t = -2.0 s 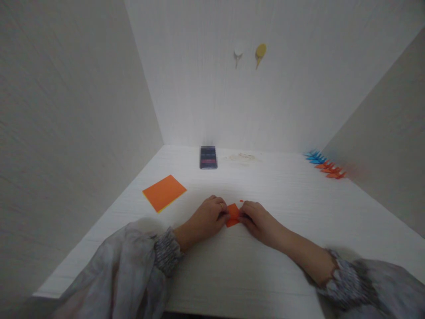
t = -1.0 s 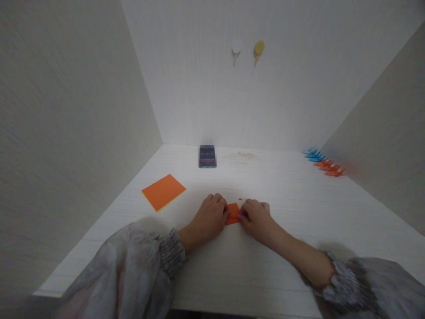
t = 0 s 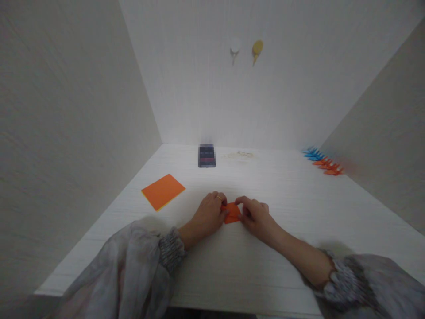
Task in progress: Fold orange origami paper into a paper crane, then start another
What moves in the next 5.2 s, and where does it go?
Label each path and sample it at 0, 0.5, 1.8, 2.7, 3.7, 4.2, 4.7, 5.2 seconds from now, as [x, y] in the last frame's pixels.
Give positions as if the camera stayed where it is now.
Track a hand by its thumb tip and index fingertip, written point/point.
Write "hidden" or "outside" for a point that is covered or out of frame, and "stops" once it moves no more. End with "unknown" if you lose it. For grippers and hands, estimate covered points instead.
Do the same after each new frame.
left hand: [226, 210]/[226, 206] [226, 211]/[227, 207] [226, 211]/[227, 206] [228, 213]/[227, 205] [228, 214]/[227, 206] [231, 214]/[231, 213] [230, 212]/[238, 212] [233, 217]/[241, 214]
right hand: [242, 215]/[234, 209] [238, 229]/[229, 219] [249, 223]/[244, 229] [240, 226]/[231, 223] [247, 227]/[242, 229] [250, 218]/[240, 215] [242, 229]/[231, 224] [245, 220]/[238, 212]

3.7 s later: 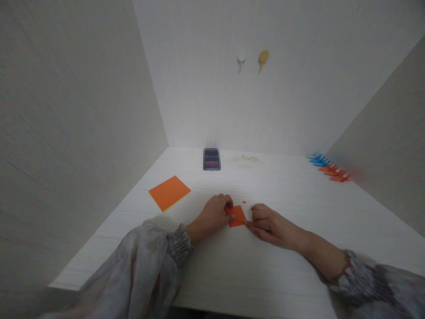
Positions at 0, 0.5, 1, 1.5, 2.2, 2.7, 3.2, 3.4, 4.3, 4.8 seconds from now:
left hand: [232, 217]/[232, 208] [235, 216]/[235, 215] [234, 214]/[242, 214] [238, 219]/[245, 217] [234, 218]/[248, 217] [235, 221]/[249, 217] [235, 221]/[249, 217] [234, 218]/[248, 216] [235, 221]/[240, 221] [239, 220]/[240, 222]
right hand: [251, 230]/[246, 232] [254, 221]/[244, 218] [246, 231]/[235, 226] [250, 223]/[242, 214] [251, 219]/[243, 220] [250, 222]/[243, 222] [250, 223]/[244, 222] [250, 221]/[244, 221] [243, 211]/[244, 216] [243, 212]/[244, 215]

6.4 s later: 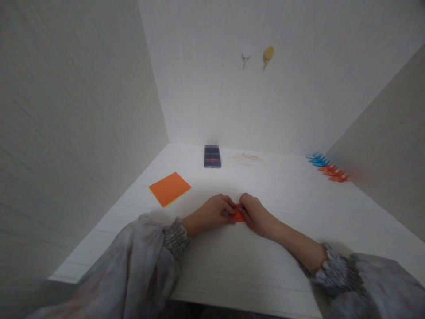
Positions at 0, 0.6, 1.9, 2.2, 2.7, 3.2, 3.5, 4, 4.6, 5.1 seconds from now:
left hand: [237, 223]/[237, 219] [236, 217]/[237, 217] [236, 219]/[238, 219] [236, 220]/[239, 218] [236, 219]/[237, 218] [237, 217]/[239, 216] [239, 218]/[241, 216] [237, 220]/[247, 216] [237, 225]/[239, 225] [235, 225]/[240, 226]
right hand: [240, 207]/[241, 211] [240, 207]/[240, 211] [245, 208]/[245, 209] [248, 219]/[239, 215] [248, 225]/[238, 217] [250, 222]/[238, 217] [251, 218]/[241, 219] stops

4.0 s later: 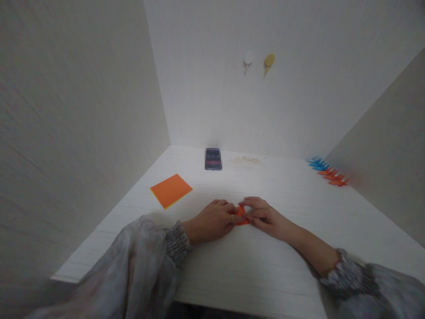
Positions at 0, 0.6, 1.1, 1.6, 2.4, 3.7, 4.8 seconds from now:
left hand: [237, 224]/[247, 220] [236, 229]/[239, 229] [235, 230]/[240, 230] [234, 231]/[241, 229] [235, 238]/[243, 224] [238, 217]/[233, 207] [228, 213]/[232, 213]
right hand: [249, 220]/[242, 222] [250, 219]/[244, 221] [251, 219]/[245, 220] [248, 225]/[238, 216] [248, 220]/[239, 217] [238, 215]/[239, 206] [245, 215]/[239, 216]

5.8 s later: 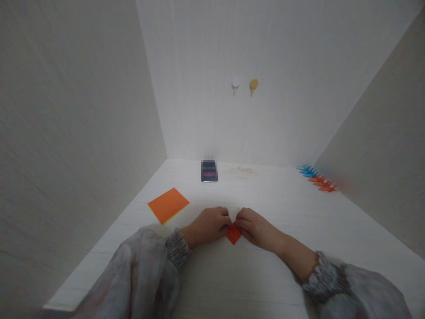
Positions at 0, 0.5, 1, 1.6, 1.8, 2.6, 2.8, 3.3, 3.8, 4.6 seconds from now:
right hand: [238, 228]/[234, 231] [241, 228]/[235, 233] [244, 228]/[239, 231] [240, 226]/[237, 230] [240, 227]/[235, 230] [243, 228]/[233, 226] [238, 228]/[232, 226] [244, 229]/[239, 231] [237, 227]/[232, 225] [238, 220]/[235, 220]

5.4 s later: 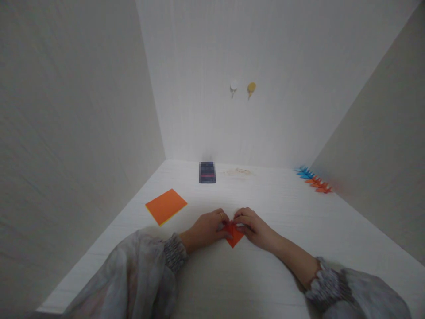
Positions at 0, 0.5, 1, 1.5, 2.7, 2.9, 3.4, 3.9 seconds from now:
left hand: [232, 238]/[230, 226] [233, 241]/[228, 232] [230, 239]/[231, 238] [230, 239]/[230, 238] [230, 238]/[232, 230] [232, 241]/[235, 228] [234, 230]/[232, 226] [231, 223]/[230, 223]
right hand: [238, 227]/[231, 226] [240, 228]/[239, 231] [241, 236]/[239, 237] [240, 239]/[240, 240] [240, 236]/[234, 236] [241, 231]/[235, 231] [240, 223]/[235, 224] [237, 219]/[232, 217]

